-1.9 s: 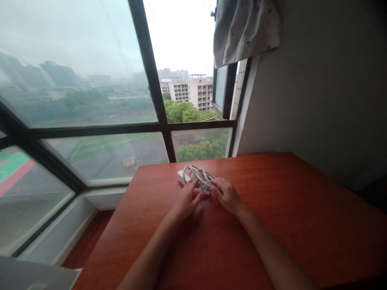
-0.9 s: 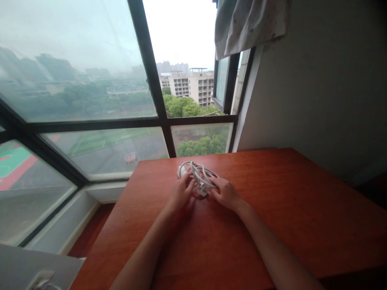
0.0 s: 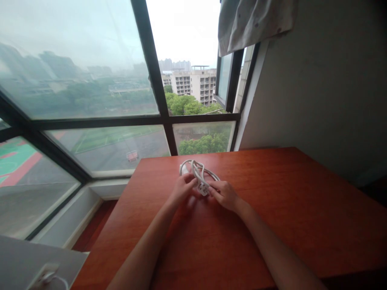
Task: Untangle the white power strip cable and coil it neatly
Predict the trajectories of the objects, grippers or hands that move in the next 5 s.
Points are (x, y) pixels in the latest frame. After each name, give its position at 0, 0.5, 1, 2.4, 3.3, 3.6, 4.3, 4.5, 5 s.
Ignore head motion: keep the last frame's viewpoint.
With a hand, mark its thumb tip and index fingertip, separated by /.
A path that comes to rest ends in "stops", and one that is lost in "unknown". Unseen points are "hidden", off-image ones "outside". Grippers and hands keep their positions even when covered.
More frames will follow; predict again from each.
left hand: (201, 180)/(201, 177) (199, 179)/(201, 178) (196, 178)/(197, 178) (207, 182)/(207, 179) (185, 171)/(187, 173) (187, 173)/(188, 176) (185, 174)/(184, 165) (187, 173)/(185, 162) (187, 168)/(183, 160)
right hand: (209, 189)/(202, 186) (207, 189)/(204, 192) (210, 186)/(212, 194) (208, 188)/(205, 173) (212, 189)/(207, 178) (208, 192)/(205, 184) (210, 187)/(204, 184) (208, 188)/(204, 186) (215, 186)/(210, 180)

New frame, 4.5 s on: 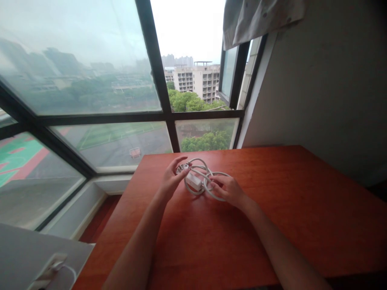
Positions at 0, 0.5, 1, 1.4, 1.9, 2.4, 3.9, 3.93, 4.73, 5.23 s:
white power strip with cable: (200, 178) (201, 179) (206, 178) (205, 178) (203, 175) (204, 182) (213, 191) (214, 190) (213, 185) (218, 188)
left hand: (190, 169)/(187, 158) (190, 165)/(185, 157) (209, 159)/(207, 150) (208, 154)/(203, 150) (202, 156)/(199, 159) (207, 165)/(205, 176) (198, 179)/(199, 180) (198, 179)/(199, 180) (194, 181)/(198, 169) (221, 174)/(217, 179)
right hand: (211, 185)/(207, 183) (217, 183)/(212, 177) (211, 191)/(208, 180) (213, 204)/(205, 190) (221, 171)/(224, 166) (226, 171)/(224, 174) (223, 186)/(218, 185) (223, 187)/(218, 185) (229, 170)/(226, 176) (222, 173)/(218, 178)

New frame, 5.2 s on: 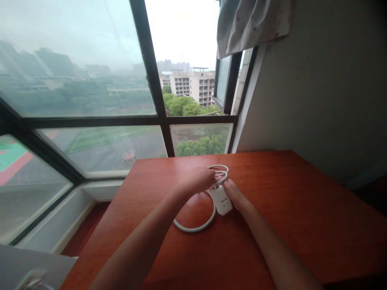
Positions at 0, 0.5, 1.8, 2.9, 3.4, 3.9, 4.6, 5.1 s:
white power strip with cable: (212, 194) (208, 189) (196, 184) (205, 196) (205, 195) (206, 191) (205, 192) (211, 187)
left hand: (215, 179)/(211, 184) (209, 173)/(207, 179) (162, 173)/(163, 174) (188, 226)/(188, 231) (186, 219)/(186, 225) (186, 196)/(185, 197) (176, 186)/(175, 189) (205, 213)/(200, 210)
right hand: (216, 178)/(213, 183) (226, 170)/(223, 170) (231, 179)/(225, 174) (209, 190)/(211, 193) (214, 184)/(220, 189) (220, 174)/(219, 175) (220, 175)/(221, 179) (245, 166)/(245, 168)

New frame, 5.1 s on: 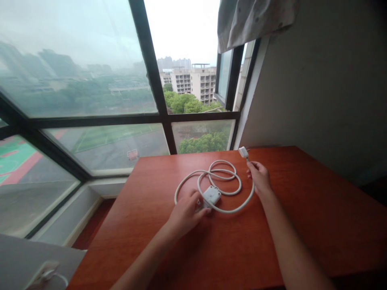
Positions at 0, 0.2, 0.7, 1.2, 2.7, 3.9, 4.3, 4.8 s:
white power strip with cable: (213, 184) (213, 184) (205, 182) (201, 184) (199, 183) (193, 183) (196, 184) (196, 183)
left hand: (207, 209)/(202, 206) (208, 213)/(203, 204) (155, 191)/(164, 183) (208, 197)/(210, 194) (210, 214)/(209, 218) (207, 219)/(213, 226) (208, 214)/(214, 218) (214, 202)/(218, 198)
right hand: (247, 162)/(247, 165) (246, 163)/(247, 165) (236, 168)/(238, 168) (222, 175)/(222, 174) (224, 179)/(220, 177) (216, 184)/(211, 175) (220, 181)/(222, 187) (222, 189)/(225, 189)

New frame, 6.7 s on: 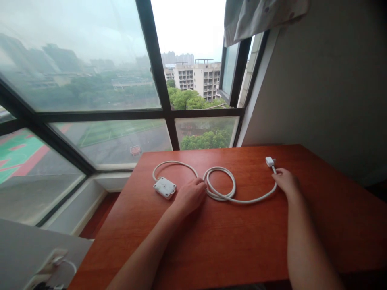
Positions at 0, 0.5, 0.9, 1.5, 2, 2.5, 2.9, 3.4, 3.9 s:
left hand: (204, 191)/(207, 191) (204, 191)/(208, 191) (202, 185)/(208, 183) (204, 180)/(210, 177) (207, 178)/(209, 177) (188, 150)/(191, 149) (174, 151)/(174, 153) (166, 152)/(165, 158) (164, 156)/(162, 163)
right hand: (273, 176)/(273, 173) (213, 186)/(216, 188) (228, 187)/(226, 186) (218, 224)/(215, 218) (220, 221)/(210, 217) (221, 213)/(212, 214) (223, 207)/(217, 208) (221, 204)/(218, 207) (212, 193)/(210, 194)

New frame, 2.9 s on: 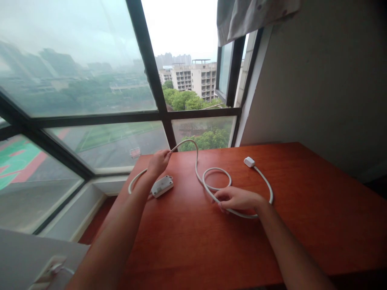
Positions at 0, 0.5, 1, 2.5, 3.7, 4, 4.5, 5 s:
left hand: (171, 153)/(172, 155) (163, 154)/(162, 160) (162, 159)/(160, 165) (214, 202)/(216, 203) (214, 201)/(215, 202) (214, 202)/(215, 202) (215, 201)/(212, 205) (215, 201)/(214, 205)
right hand: (221, 209)/(215, 210) (219, 206)/(217, 209) (210, 195)/(209, 196) (230, 176)/(226, 175) (258, 178)/(256, 177) (255, 177)/(253, 176) (250, 177)/(248, 174) (250, 176)/(251, 178)

